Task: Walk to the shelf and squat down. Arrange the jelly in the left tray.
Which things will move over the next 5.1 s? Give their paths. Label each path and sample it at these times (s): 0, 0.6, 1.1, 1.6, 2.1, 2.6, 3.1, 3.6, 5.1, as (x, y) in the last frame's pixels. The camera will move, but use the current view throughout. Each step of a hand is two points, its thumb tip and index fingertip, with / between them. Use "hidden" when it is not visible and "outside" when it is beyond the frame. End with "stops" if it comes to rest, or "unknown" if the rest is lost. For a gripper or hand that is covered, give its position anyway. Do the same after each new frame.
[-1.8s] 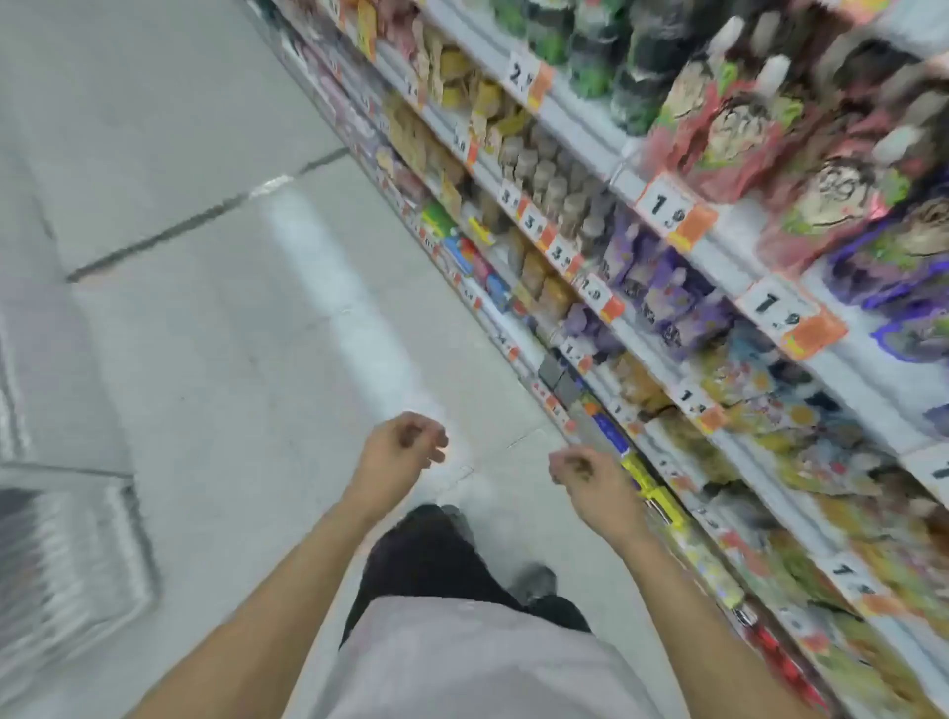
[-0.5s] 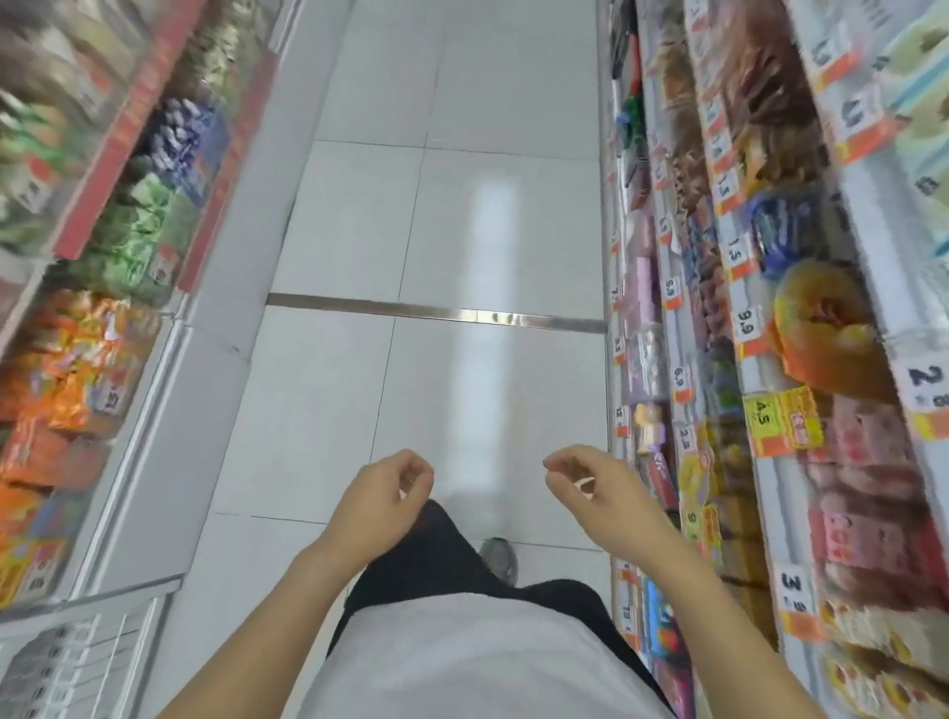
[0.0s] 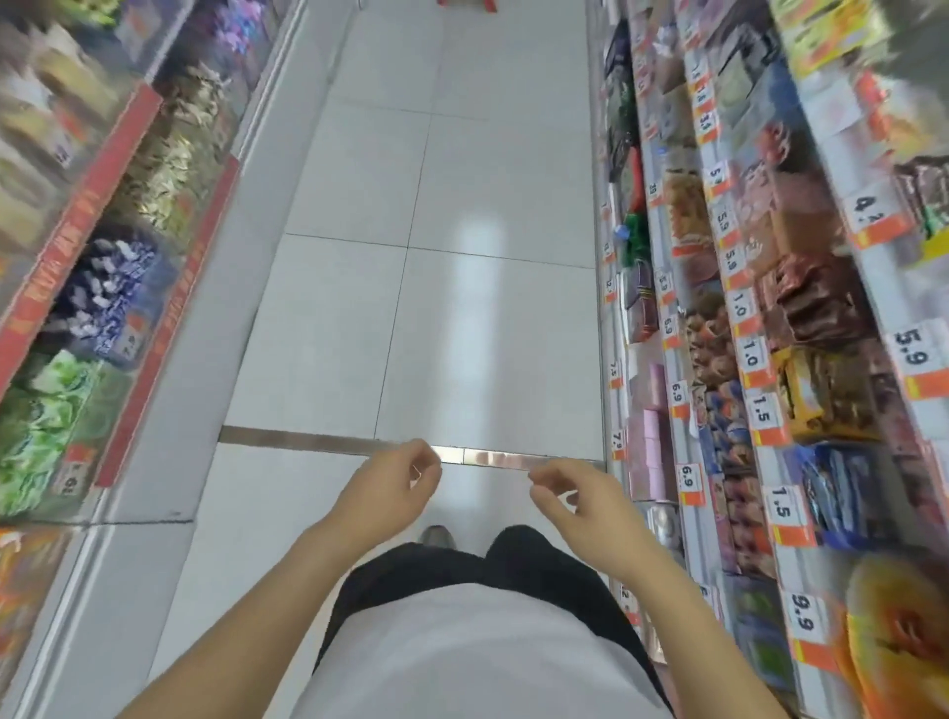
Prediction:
left hand: (434, 467)/(440, 475) (462, 116)/(463, 125) outside outside outside outside outside outside outside
right hand: (536, 488)/(527, 481) (532, 110)/(527, 113) outside outside outside outside outside outside outside

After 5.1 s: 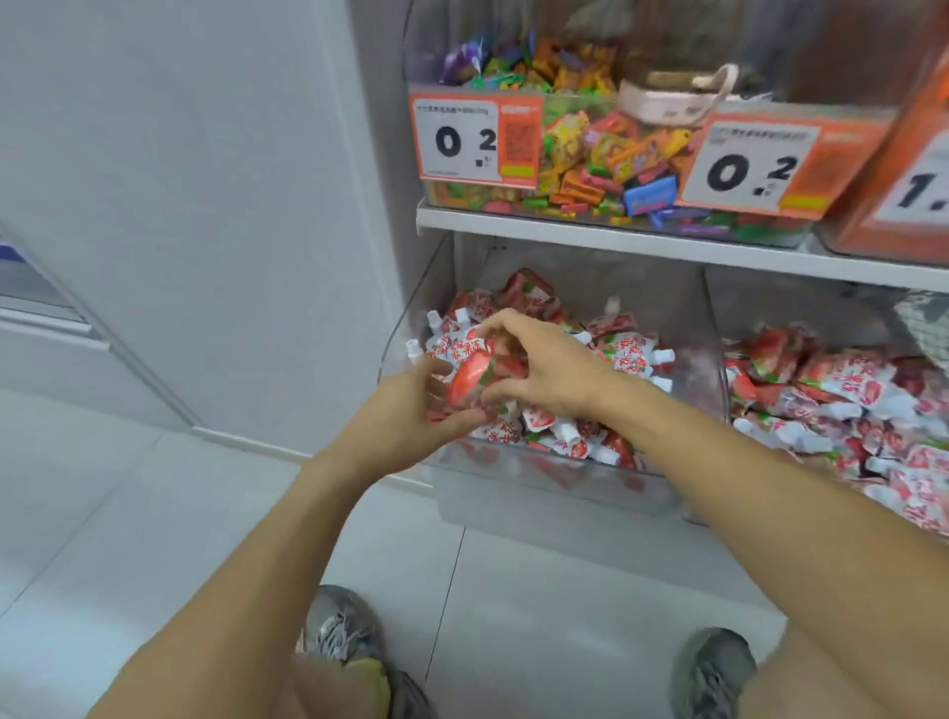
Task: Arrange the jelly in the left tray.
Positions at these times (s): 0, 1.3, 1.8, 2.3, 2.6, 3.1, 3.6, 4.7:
red and white jelly pouch: (470, 378) (366, 369) (516, 333) (475, 352) (468, 340) stops
red and white jelly pouch: hidden (432, 349) (561, 319) (542, 357) (542, 357) hidden hidden hidden
red and white jelly pouch: hidden hidden hidden hidden hidden hidden (449, 393) (430, 421)
left hand: (491, 418)/(464, 377) (368, 340)/(367, 335) (524, 307)/(530, 291) (491, 330)/(484, 309) (489, 396)/(468, 372) (470, 440)/(466, 398) (444, 362)/(444, 348) (409, 398)/(398, 367)
right hand: (479, 394)/(485, 348) (429, 341)/(434, 325) (555, 300)/(549, 288) (548, 391)/(546, 367) (575, 394)/(593, 371) (508, 431)/(487, 383) (482, 380)/(469, 345) (444, 430)/(423, 404)

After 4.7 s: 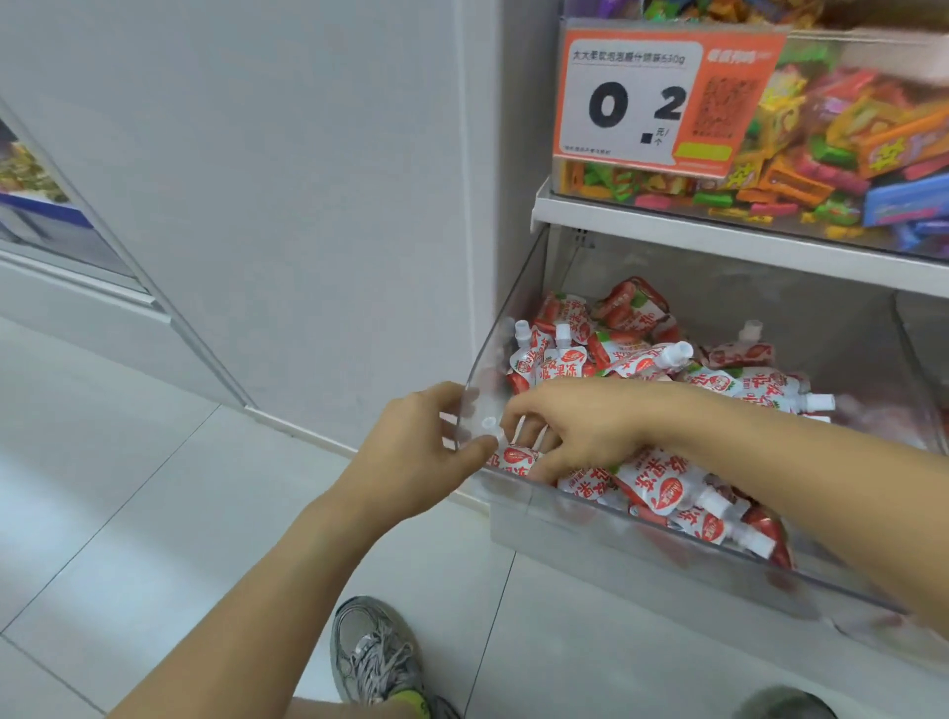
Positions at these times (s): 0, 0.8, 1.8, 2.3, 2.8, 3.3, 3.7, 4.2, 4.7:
red and white jelly pouch: (564, 363) (564, 363) (526, 399) (509, 438) (515, 444) stops
red and white jelly pouch: hidden hidden hidden (568, 374) (556, 410) (518, 423) stops
red and white jelly pouch: (526, 356) (526, 356) (526, 356) (526, 356) (526, 356) (526, 356) (528, 361) (533, 378) (534, 390)
left hand: (494, 436)/(481, 393) (512, 448)/(527, 434) (525, 473)/(477, 354) (524, 472)/(490, 384) stops
right hand: (530, 477)/(504, 437) (580, 501)/(559, 465) (543, 413)/(527, 379) (517, 450)/(482, 411) (557, 402)/(546, 389) (530, 427)/(506, 410) (536, 376)/(530, 322) (525, 388)/(527, 348) (526, 407)/(514, 390)

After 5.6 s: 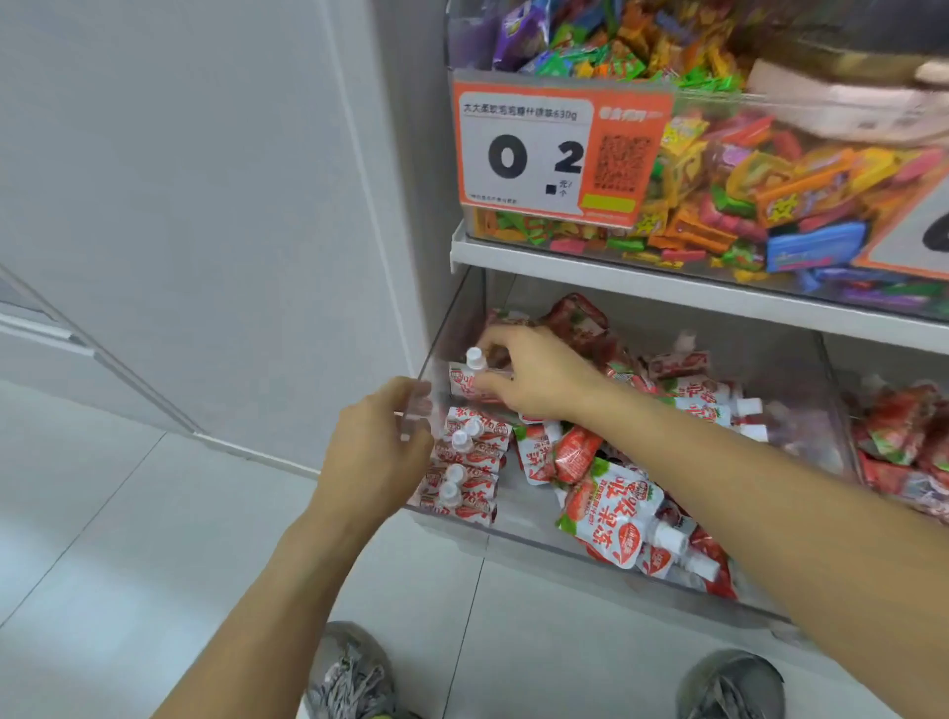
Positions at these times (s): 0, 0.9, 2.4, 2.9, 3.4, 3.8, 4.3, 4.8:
red and white jelly pouch: (477, 379) (475, 403) stops
red and white jelly pouch: hidden (493, 335) (482, 379) stops
red and white jelly pouch: hidden hidden hidden (505, 357) (506, 345) (483, 344) (486, 358) (488, 360)
right hand: (470, 379)/(481, 367) (499, 346)/(492, 318) (492, 393)/(480, 374) (519, 397)/(490, 373) (520, 337)/(512, 336) (479, 342)/(494, 332) (498, 368)/(488, 347) (538, 409)/(543, 341)

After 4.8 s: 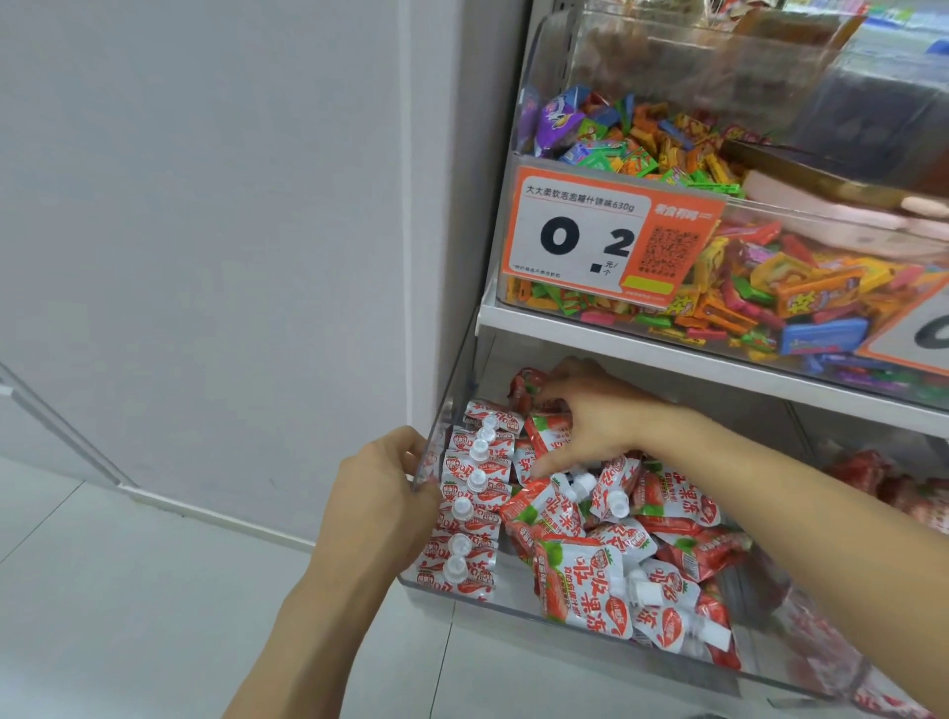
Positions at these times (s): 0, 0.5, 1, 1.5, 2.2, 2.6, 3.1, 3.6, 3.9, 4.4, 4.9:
red and white jelly pouch: (529, 390) (532, 395) (508, 389) (483, 423) stops
red and white jelly pouch: hidden hidden hidden (539, 394) (500, 388) (490, 381) (497, 381) (497, 381) (497, 381) (496, 381) (491, 390)
right hand: (536, 469)/(536, 398) (534, 381)/(540, 376) (505, 358)/(496, 353) (545, 420)/(544, 374) (500, 397)/(486, 383) (514, 428)/(488, 417) (507, 415)/(503, 345) (515, 424)/(519, 376) (518, 405)/(519, 382) (502, 338)/(513, 385) (481, 386)/(484, 395)

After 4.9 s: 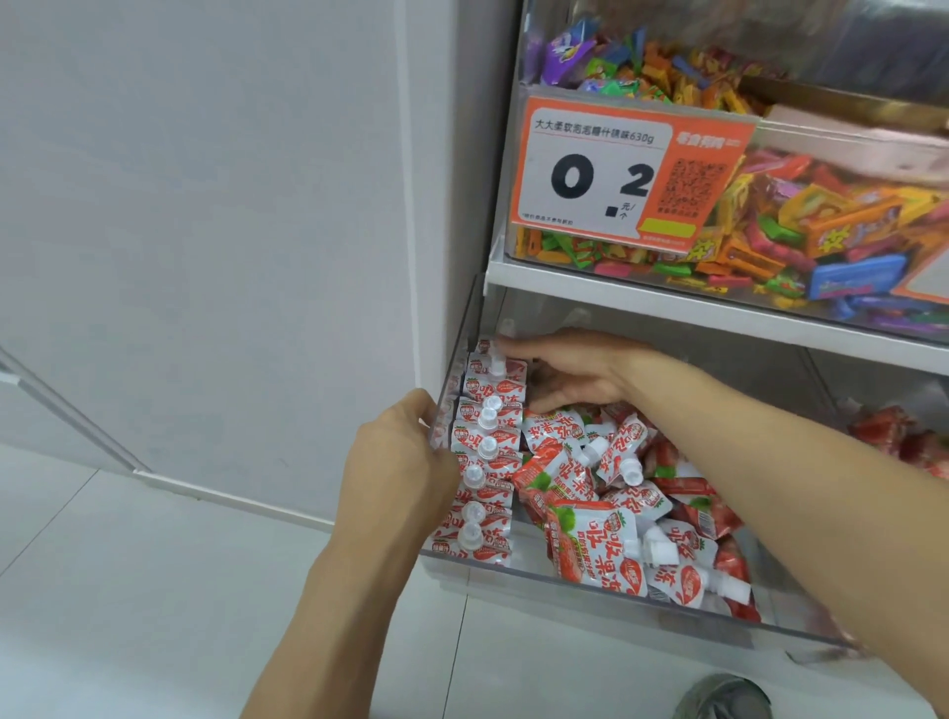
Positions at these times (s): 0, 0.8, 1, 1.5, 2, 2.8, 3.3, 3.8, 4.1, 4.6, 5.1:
red and white jelly pouch: (553, 430) (547, 423) (555, 414) (724, 406) (706, 419) (634, 492) (646, 490) (659, 515) (667, 524) (666, 541) (677, 537)
red and white jelly pouch: hidden hidden hidden (590, 547) (572, 536) (569, 548) (595, 567) stops
red and white jelly pouch: hidden hidden hidden hidden hidden hidden hidden (610, 468) (688, 411) (728, 438) hidden
red and white jelly pouch: hidden hidden hidden hidden hidden hidden hidden (661, 524) (661, 524) (650, 522) (748, 480)
left hand: (433, 441)/(444, 421) (437, 436)/(445, 427) (442, 429)/(445, 420) (642, 448)/(605, 402) (535, 367)/(526, 376) (543, 421)/(517, 437) (565, 437)/(549, 433) (580, 497)/(575, 483) (588, 501)/(582, 496) (596, 515)/(575, 509) (608, 505)/(587, 504)
right hand: (490, 353)/(493, 363) (559, 439)/(539, 391) (570, 447)/(550, 394) (632, 416)/(642, 410) (545, 550)/(548, 439) (568, 573)/(551, 476) (580, 571)/(560, 524) (605, 517)/(583, 471) (689, 409)/(683, 394) (629, 563)/(604, 486) (724, 528)/(708, 450)

